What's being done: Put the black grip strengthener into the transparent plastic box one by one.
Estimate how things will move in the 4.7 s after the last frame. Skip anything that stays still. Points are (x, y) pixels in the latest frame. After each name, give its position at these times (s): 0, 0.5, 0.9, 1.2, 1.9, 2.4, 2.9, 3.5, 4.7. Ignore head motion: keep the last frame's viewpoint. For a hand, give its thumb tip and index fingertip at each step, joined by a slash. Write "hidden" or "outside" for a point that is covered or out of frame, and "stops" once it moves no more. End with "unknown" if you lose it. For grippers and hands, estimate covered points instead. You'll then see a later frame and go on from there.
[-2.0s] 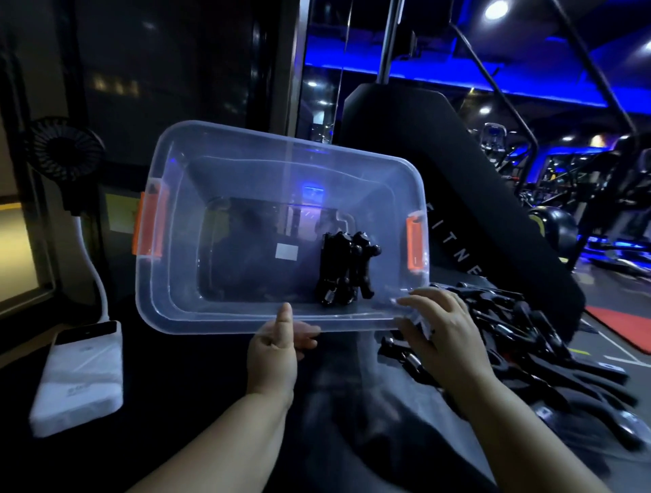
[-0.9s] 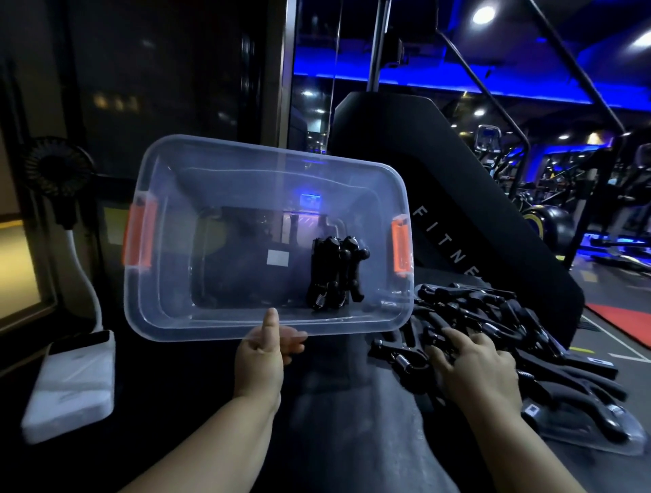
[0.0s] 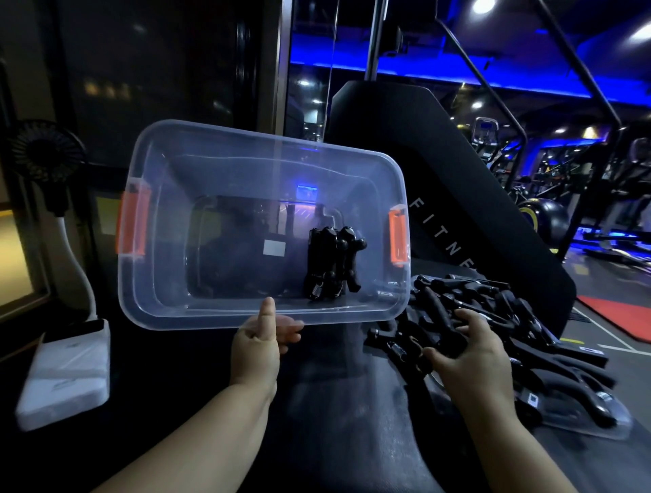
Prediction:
black grip strengthener: (448, 327) (455, 320) (446, 324) (420, 336) (391, 278) (310, 261) (301, 264) (303, 263) (307, 264)
right hand: (424, 353)/(452, 314) (443, 331)/(478, 311) (454, 323)/(498, 308) (419, 336)/(440, 293) (394, 288)/(410, 233) (307, 258)/(311, 215) (296, 251)/(305, 232) (300, 256)/(309, 231) (403, 344)/(418, 317)

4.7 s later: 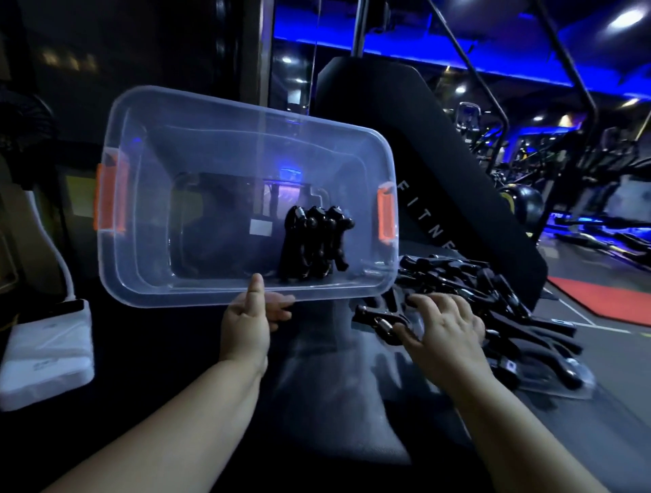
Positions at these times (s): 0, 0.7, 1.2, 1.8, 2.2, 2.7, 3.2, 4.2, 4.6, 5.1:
black grip strengthener: (536, 361) (532, 356) (517, 356) (509, 351) (500, 349) (484, 346) (472, 343) (325, 223) (281, 236) (278, 241)
right hand: (394, 319)/(408, 293) (496, 332)/(524, 324) (481, 346)/(495, 343) (485, 337)/(520, 335) (480, 346)/(500, 345) (459, 359)/(473, 344) (463, 347)/(466, 334) (324, 231)/(349, 196) (279, 239)/(295, 214) (272, 239)/(285, 204)

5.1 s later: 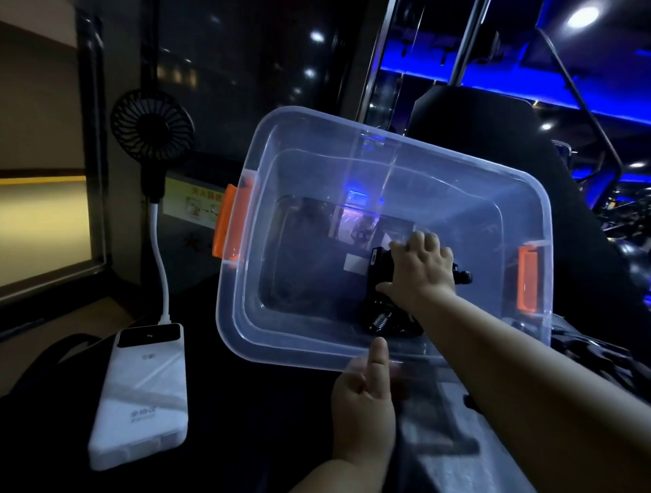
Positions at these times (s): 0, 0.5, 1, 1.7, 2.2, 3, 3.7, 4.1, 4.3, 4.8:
transparent plastic box with orange latches: (379, 246) (379, 248) (380, 247) (375, 248) (381, 251) (388, 255) stops
black grip strengthener: (484, 400) (484, 400) (484, 400) (484, 400) (484, 400) (478, 405) (469, 423) (471, 425) (474, 425) (483, 417)
right hand: (373, 283)/(391, 244) (361, 321)/(377, 249) (364, 320)/(376, 248) (389, 297)/(403, 261) (548, 380)/(546, 383) (492, 435)/(503, 390) outside/(492, 415) (510, 490)/(512, 411) outside/(515, 408) (537, 479)/(546, 400)

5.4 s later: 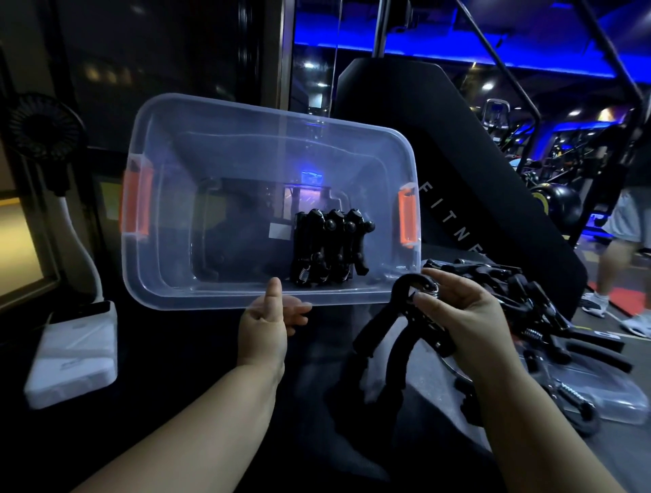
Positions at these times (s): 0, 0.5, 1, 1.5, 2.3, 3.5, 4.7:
black grip strengthener: (407, 320) (389, 308) (379, 306) (377, 262) (295, 242) (294, 244) (290, 246)
left hand: (273, 279)/(298, 303) (274, 280)/(298, 303) (273, 279)/(298, 302) (275, 279)/(299, 303) (274, 274)/(293, 302) (249, 280)/(282, 298) (250, 278)/(274, 299)
right hand: (412, 301)/(416, 274) (397, 278)/(395, 243) (373, 297)/(381, 259) (370, 266)/(392, 197) (289, 237)/(292, 195) (283, 243)/(293, 206) (385, 288)/(392, 280)

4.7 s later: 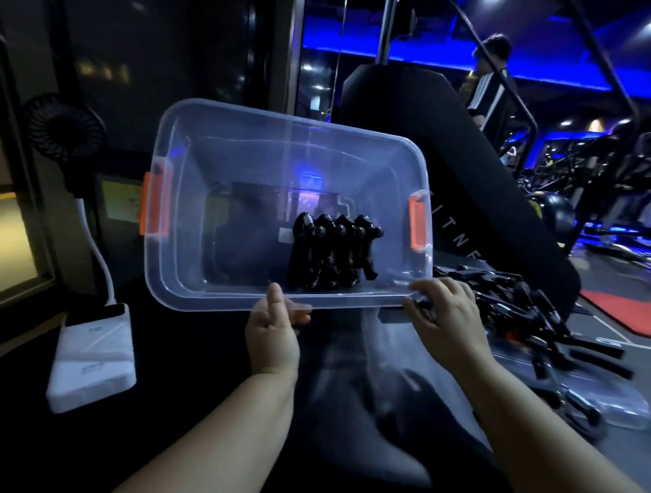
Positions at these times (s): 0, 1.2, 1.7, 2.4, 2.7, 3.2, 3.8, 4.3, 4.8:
black grip strengthener: (565, 398) (467, 386) (393, 377) (407, 371) (410, 374) (400, 373) (397, 380) (359, 265) (298, 244)
left hand: (271, 284)/(295, 305) (274, 287)/(297, 309) (272, 285)/(296, 307) (273, 287)/(297, 308) (273, 287)/(297, 308) (273, 286)/(296, 309) (271, 287)/(294, 306) (274, 286)/(277, 300) (247, 284)/(268, 308)
right hand: (404, 296)/(409, 288) (434, 370)/(455, 357) (360, 359)/(386, 330) (413, 341)/(417, 343) (420, 340)/(421, 332) (408, 347)/(424, 349) (389, 371)/(386, 358) (373, 265)/(386, 264) (302, 236)/(319, 230)

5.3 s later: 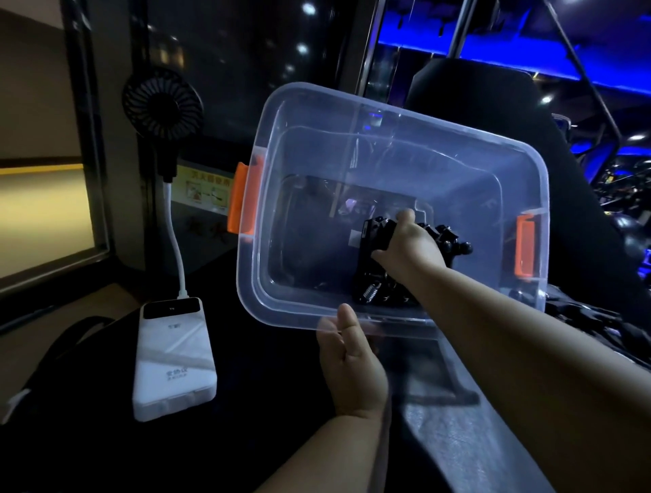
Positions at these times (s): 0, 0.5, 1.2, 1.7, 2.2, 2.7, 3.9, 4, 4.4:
transparent plastic box with orange latches: (389, 219) (390, 220) (388, 220) (389, 220) (395, 228) (400, 229) (392, 230) stops
left hand: (340, 303)/(353, 331) (341, 302)/(355, 334) (340, 308)/(360, 328) (337, 302)/(350, 321) (344, 306)/(346, 322) (349, 313)/(352, 325) (348, 314)/(352, 322) (349, 314)/(353, 324) (349, 319)/(352, 331)
right hand: (378, 251)/(399, 226) (370, 248)/(382, 223) (349, 284)/(347, 243) (400, 265)/(401, 253) (523, 381)/(538, 374) (561, 396)/(577, 396) (588, 444)/(612, 438) (589, 439)/(609, 435) (607, 369)/(618, 370)

